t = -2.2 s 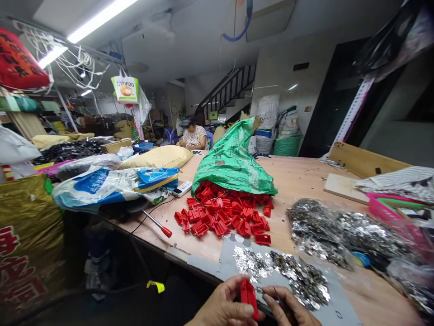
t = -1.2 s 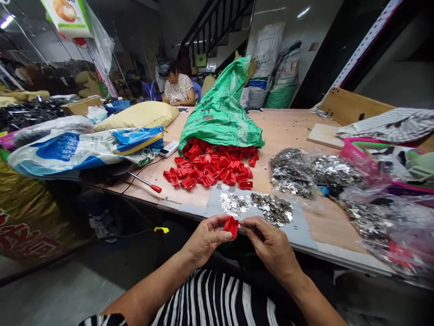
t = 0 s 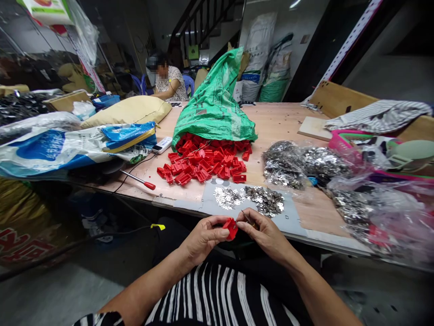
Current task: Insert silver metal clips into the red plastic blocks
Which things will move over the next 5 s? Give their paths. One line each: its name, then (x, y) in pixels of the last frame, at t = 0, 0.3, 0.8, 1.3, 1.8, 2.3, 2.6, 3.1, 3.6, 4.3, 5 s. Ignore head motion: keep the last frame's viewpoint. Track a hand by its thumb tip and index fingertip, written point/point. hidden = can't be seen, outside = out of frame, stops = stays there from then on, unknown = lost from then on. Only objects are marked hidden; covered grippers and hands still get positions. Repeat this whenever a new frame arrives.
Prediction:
red plastic block: (231, 229) (232, 235) (227, 228) (232, 236) (224, 224) (217, 219) (216, 219) (221, 221) (222, 221) (223, 219) (217, 210)
small yellow-handled screwdriver: (247, 220) (243, 222) (246, 224) (247, 230) (243, 222) (243, 219) (242, 217) (241, 214) (241, 216) (242, 214) (232, 216)
silver metal clip: hidden hidden hidden hidden hidden hidden (232, 205) (228, 216) hidden hidden hidden
left hand: (230, 233)/(231, 220) (236, 241)/(236, 224) (234, 237)/(236, 221) (235, 243)/(239, 228) (225, 231)/(227, 218) (219, 225)/(219, 213) (219, 225)/(218, 213) (226, 227)/(222, 215) (227, 226)/(224, 214) (228, 225)/(226, 213) (220, 215)/(223, 204)
right hand: (238, 220)/(240, 225) (234, 226)/(242, 229) (234, 223)/(238, 224) (239, 233)/(235, 226) (233, 222)/(232, 212) (233, 206)/(231, 206) (233, 204)/(232, 206) (229, 212)/(231, 217) (229, 212)/(231, 217) (230, 211)/(235, 218) (231, 215)/(227, 216)

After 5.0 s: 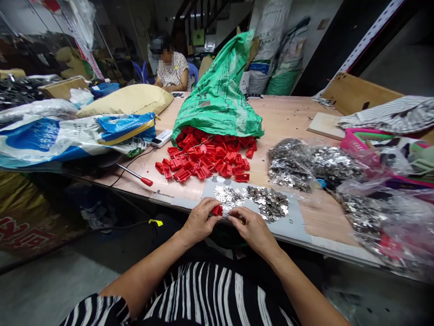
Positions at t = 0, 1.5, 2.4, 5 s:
red plastic block: (216, 210) (216, 210) (225, 224) hidden
left hand: (220, 216)/(224, 204) (222, 216)/(224, 205) (222, 218)/(224, 221) unknown

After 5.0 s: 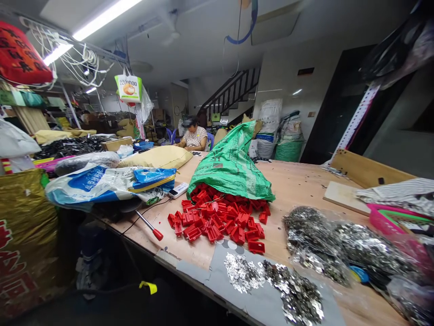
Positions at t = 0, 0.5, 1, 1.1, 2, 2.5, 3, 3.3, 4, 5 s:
red plastic block: (256, 247) (256, 247) (256, 247) (256, 247) (256, 247) (258, 246) (225, 322) (221, 321) (217, 301) (223, 306)
silver metal clip: hidden hidden hidden hidden hidden hidden hidden hidden (262, 259) (236, 301)

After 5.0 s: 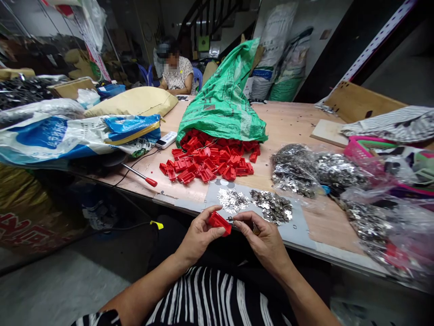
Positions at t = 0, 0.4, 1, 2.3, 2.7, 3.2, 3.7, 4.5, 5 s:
red plastic block: (220, 224) (223, 232) (223, 234) (228, 239) (229, 239) (227, 231) (229, 238) (215, 222) (217, 224)
small yellow-handled screwdriver: hidden hidden hidden hidden hidden (250, 234) (252, 238) (257, 209) (249, 207)
left hand: (225, 227)/(222, 207) (220, 224)/(231, 217) (221, 225)/(233, 222) (227, 228)/(236, 220) (227, 225)/(238, 225) (235, 241)/(233, 227) (234, 249)/(234, 231) (217, 226)/(214, 216) (218, 227)/(216, 217)
right hand: (237, 221)/(233, 220) (237, 224)/(233, 224) (238, 228)/(230, 229) (234, 231)/(239, 232) (235, 233)/(243, 236) (234, 230)/(237, 228) (236, 239)/(232, 229) (254, 208)/(250, 205) (247, 207)/(245, 208)

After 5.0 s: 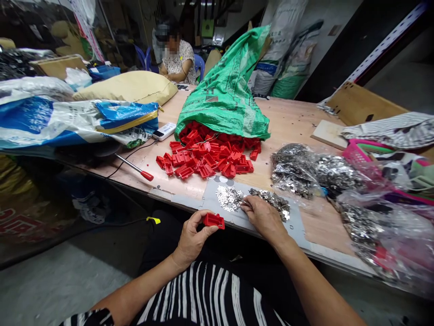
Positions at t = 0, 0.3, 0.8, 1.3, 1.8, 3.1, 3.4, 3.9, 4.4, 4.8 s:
red plastic block: (214, 221) (216, 219) (225, 225) (222, 218) (220, 210) (220, 211) (227, 218) (229, 225) (224, 225) (224, 227)
small yellow-handled screwdriver: (248, 206) (249, 210) (245, 224) (245, 219) (234, 221) (241, 222) (241, 223) (242, 225) (237, 226) (237, 228)
silver metal clip: hidden (239, 209) (231, 222) hidden hidden hidden hidden hidden hidden hidden
left hand: (216, 226)/(214, 215) (219, 224)/(219, 213) (229, 233)/(232, 213) (227, 223)/(226, 208) (225, 218)/(229, 204) (228, 217)/(223, 204) (222, 210)/(223, 214) (224, 215)/(227, 219) (221, 216)/(224, 219) (220, 217)/(224, 220)
right hand: (245, 205)/(243, 207) (239, 209)/(241, 208) (229, 225)/(234, 224) (244, 220)/(237, 214) (234, 220)/(229, 218) (242, 225)/(233, 217) (237, 227)/(228, 210) (241, 224)/(230, 221) (235, 230)/(227, 222) (235, 232)/(226, 221)

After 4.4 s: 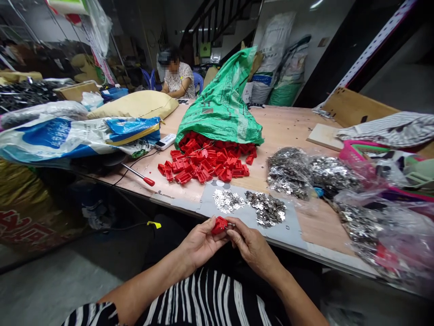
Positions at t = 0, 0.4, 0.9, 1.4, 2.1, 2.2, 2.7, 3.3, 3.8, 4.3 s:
left hand: (217, 217)/(220, 219) (216, 218)/(220, 220) (215, 218)/(220, 220) (215, 220)/(220, 219) (212, 234)/(213, 230) (211, 233)/(212, 230) (207, 235)/(207, 232) (206, 234)/(205, 232) (207, 235)/(205, 232) (219, 235)/(223, 237)
right hand: (229, 229)/(222, 222) (229, 231)/(222, 221) (230, 233)/(223, 222) (230, 231)/(223, 223) (258, 205)/(254, 200) (257, 203)/(251, 198) (252, 199)/(251, 200) (250, 199)/(249, 200) (248, 211)/(246, 215) (251, 215)/(249, 217)

